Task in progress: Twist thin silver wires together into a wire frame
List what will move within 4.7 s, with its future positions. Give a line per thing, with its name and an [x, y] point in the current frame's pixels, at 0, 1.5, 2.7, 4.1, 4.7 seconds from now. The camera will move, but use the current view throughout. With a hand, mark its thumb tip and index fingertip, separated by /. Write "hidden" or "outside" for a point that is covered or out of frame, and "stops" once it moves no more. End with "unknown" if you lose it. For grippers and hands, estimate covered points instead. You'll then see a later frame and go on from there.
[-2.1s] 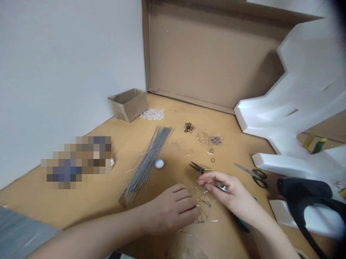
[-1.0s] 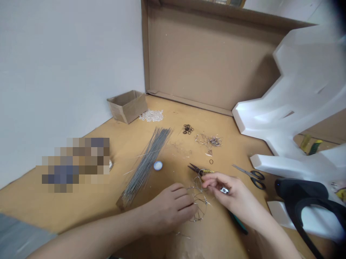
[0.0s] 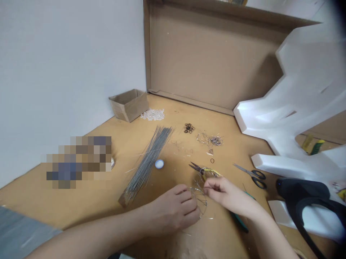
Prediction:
left hand: [194, 214]/[194, 213] [189, 200]/[193, 203] [189, 202]/[197, 203] [189, 203]/[195, 206] [190, 204]/[195, 206]
right hand: [206, 191]/[212, 199] [207, 180]/[206, 181] [209, 182]/[208, 184] [217, 175]/[213, 174] [211, 176]/[208, 180]

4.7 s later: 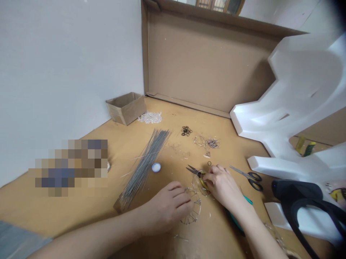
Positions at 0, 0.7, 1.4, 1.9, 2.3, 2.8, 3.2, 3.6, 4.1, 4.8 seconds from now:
silver wire frame: [194, 199] [193, 198] [192, 200] [186, 212] [182, 205] [184, 203] [187, 203] [194, 196] [192, 193] [190, 190]
left hand: [187, 207]/[192, 210] [185, 205]/[188, 210] [184, 201]/[189, 204] [190, 210]/[189, 205] [186, 196]/[186, 195] [186, 191]/[187, 197] [188, 194]/[188, 199] [193, 191]/[192, 196] [187, 186]/[188, 189] [186, 184]/[187, 185]
right hand: [208, 178]/[205, 183] [207, 179]/[206, 181] [208, 179]/[207, 183] [201, 186]/[198, 178] [203, 181]/[199, 185] [200, 190]/[195, 183] [198, 189]/[196, 188] [198, 191]/[196, 196] [193, 189]/[190, 191] [191, 185]/[190, 188]

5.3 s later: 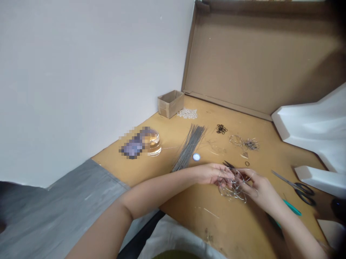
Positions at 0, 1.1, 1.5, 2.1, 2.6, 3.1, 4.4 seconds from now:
silver wire frame: [232, 186] [249, 191] [247, 190] [253, 186] [248, 180] [239, 172] [259, 155]
left hand: [236, 177]/[234, 179] [251, 185]/[247, 182] [250, 174]/[251, 177] [247, 172]/[252, 173] [250, 177]/[248, 177] [241, 170]/[238, 178] [254, 162]/[250, 159]
right hand: [236, 178]/[233, 174] [258, 184]/[253, 190] [259, 185]/[252, 190] [264, 182]/[255, 184] [271, 181]/[252, 178] [261, 189]/[256, 170] [270, 161]/[264, 166]

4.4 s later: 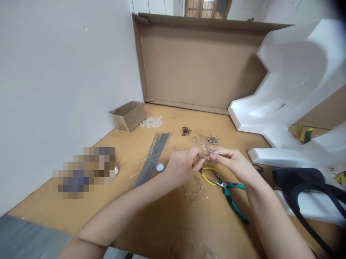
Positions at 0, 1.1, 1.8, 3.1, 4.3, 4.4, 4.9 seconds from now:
silver wire frame: [204, 151] [207, 149] [207, 149] [203, 153] [199, 176] [199, 176] [189, 184]
left hand: [202, 160]/[200, 157] [200, 151]/[200, 153] [196, 145]/[199, 154] [194, 142]/[199, 153] [184, 177]/[189, 177] [183, 175]/[187, 171] [182, 178]/[191, 171]
right hand: [210, 155]/[209, 161] [220, 152]/[214, 148] [223, 145]/[222, 131] [215, 148]/[210, 155] [211, 182]/[204, 179] [211, 184]/[204, 180] [204, 199]/[195, 195]

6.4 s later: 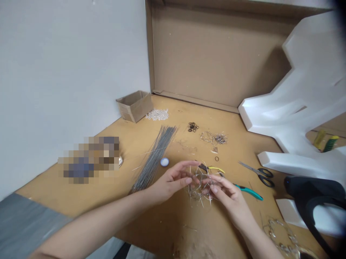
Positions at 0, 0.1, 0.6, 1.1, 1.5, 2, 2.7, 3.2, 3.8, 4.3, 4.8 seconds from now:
silver wire frame: [200, 185] [200, 185] [201, 187] [199, 190] [200, 191] [201, 197] [206, 191] [214, 188] [215, 187] [210, 187] [206, 187]
left hand: [192, 180]/[199, 165] [193, 181]/[199, 164] [193, 180]/[198, 168] [192, 180]/[197, 168] [193, 181]/[198, 171] [195, 185]/[205, 180] [196, 185]/[203, 176] [196, 192]/[204, 177] [200, 198]/[205, 181] [198, 191]/[201, 174] [194, 178]/[198, 176]
right hand: [212, 186]/[206, 177] [213, 187]/[207, 178] [214, 190]/[205, 180] [216, 190]/[208, 175] [215, 183]/[208, 180] [212, 185]/[205, 186] [212, 182]/[205, 183] [221, 176]/[214, 174] [224, 175]/[217, 174] [223, 176]/[215, 173] [220, 177]/[212, 174]

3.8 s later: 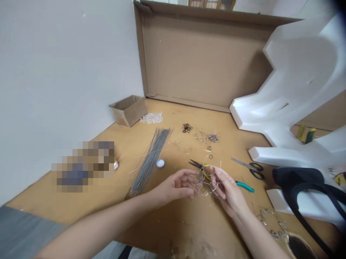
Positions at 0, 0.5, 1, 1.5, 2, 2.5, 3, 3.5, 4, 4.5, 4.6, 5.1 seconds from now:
silver wire frame: [208, 181] [203, 182] [200, 182] [200, 183] [200, 183] [200, 184] [201, 184] [201, 184] [201, 184] [201, 184] [201, 184] [203, 181]
left hand: [193, 192]/[198, 177] [191, 186]/[194, 171] [187, 175]/[192, 172] stops

